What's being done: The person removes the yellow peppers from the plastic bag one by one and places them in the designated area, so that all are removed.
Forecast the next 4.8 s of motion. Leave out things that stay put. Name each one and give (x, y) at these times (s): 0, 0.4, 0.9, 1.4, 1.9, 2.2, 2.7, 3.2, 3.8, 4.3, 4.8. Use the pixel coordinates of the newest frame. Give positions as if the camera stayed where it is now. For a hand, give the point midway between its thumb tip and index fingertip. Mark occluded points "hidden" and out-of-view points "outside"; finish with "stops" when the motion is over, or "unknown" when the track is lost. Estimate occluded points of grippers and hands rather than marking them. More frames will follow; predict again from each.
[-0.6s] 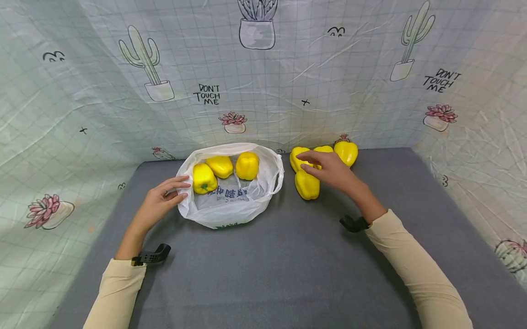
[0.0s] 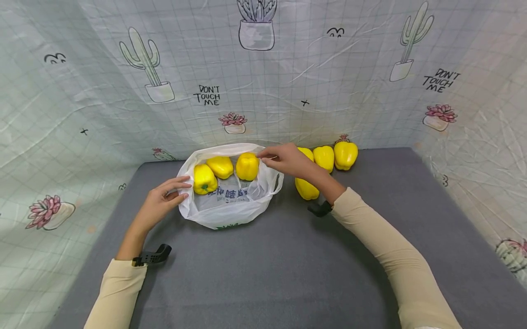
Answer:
yellow bell pepper: (247, 166) (247, 166) (246, 169) (247, 174) (251, 184) (251, 183) (253, 187) (255, 178) (260, 178) (267, 181) (275, 180)
right hand: (258, 159) (233, 167) (231, 166) (236, 170) (240, 179) (240, 182) (241, 189) (245, 179) (252, 178) (259, 181) (268, 179)

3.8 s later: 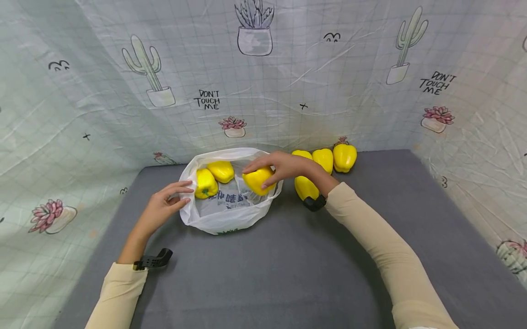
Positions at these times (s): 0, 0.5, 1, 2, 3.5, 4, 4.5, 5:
yellow bell pepper: (259, 180) (266, 183) (273, 182) (283, 182) (300, 174) (310, 174) (319, 176) (327, 178)
right hand: (251, 181) (259, 183) (267, 181) (278, 182) (296, 176) (305, 176) (315, 177) (324, 177)

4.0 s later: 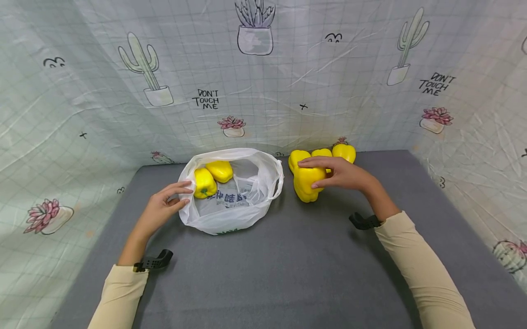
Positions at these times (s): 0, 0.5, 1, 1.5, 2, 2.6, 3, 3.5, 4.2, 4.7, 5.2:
yellow bell pepper: (310, 176) (321, 179) (329, 181) (331, 185) (333, 186) (331, 189) (327, 186) (327, 181) stops
right hand: (305, 177) (315, 178) (324, 179) (327, 181) (329, 182) (327, 182) (324, 178) (321, 169) (277, 173) (262, 169) (247, 168)

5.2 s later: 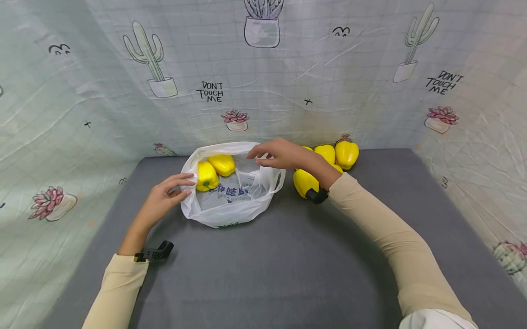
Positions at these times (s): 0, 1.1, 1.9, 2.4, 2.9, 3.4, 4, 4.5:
yellow bell pepper: (222, 164) (220, 161) (224, 165) (234, 181) (244, 180) (264, 175) (271, 174) (273, 175)
right hand: (250, 162) (212, 164) (214, 163) (223, 187) (239, 188) (259, 183) (266, 182) (268, 182)

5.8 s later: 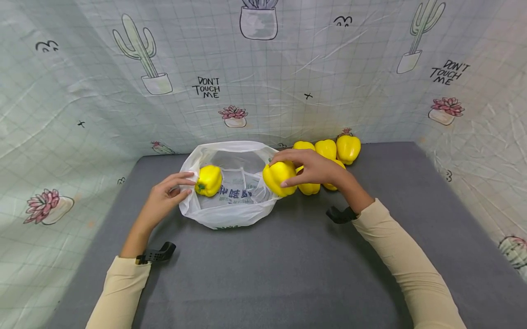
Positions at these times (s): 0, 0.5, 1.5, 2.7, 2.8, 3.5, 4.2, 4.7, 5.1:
yellow bell pepper: (280, 178) (284, 178) (300, 175) (332, 182) (334, 181) (352, 176) (363, 175) (369, 172) (368, 174)
right hand: (274, 176) (280, 175) (296, 173) (328, 178) (330, 178) (349, 172) (360, 170) (368, 166) (369, 166)

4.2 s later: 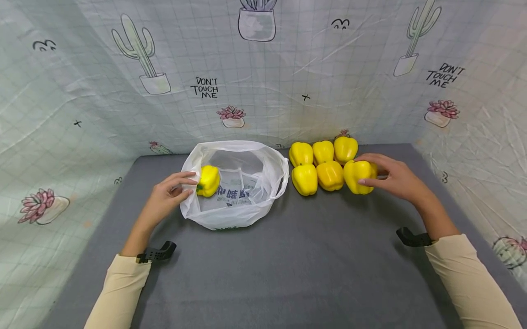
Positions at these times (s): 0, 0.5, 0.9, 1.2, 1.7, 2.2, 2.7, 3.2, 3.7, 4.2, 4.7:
right hand: (357, 171) (365, 167) (366, 167) (362, 167) (359, 169) (361, 164) (361, 166) (359, 164) (361, 165) (354, 159) (324, 164)

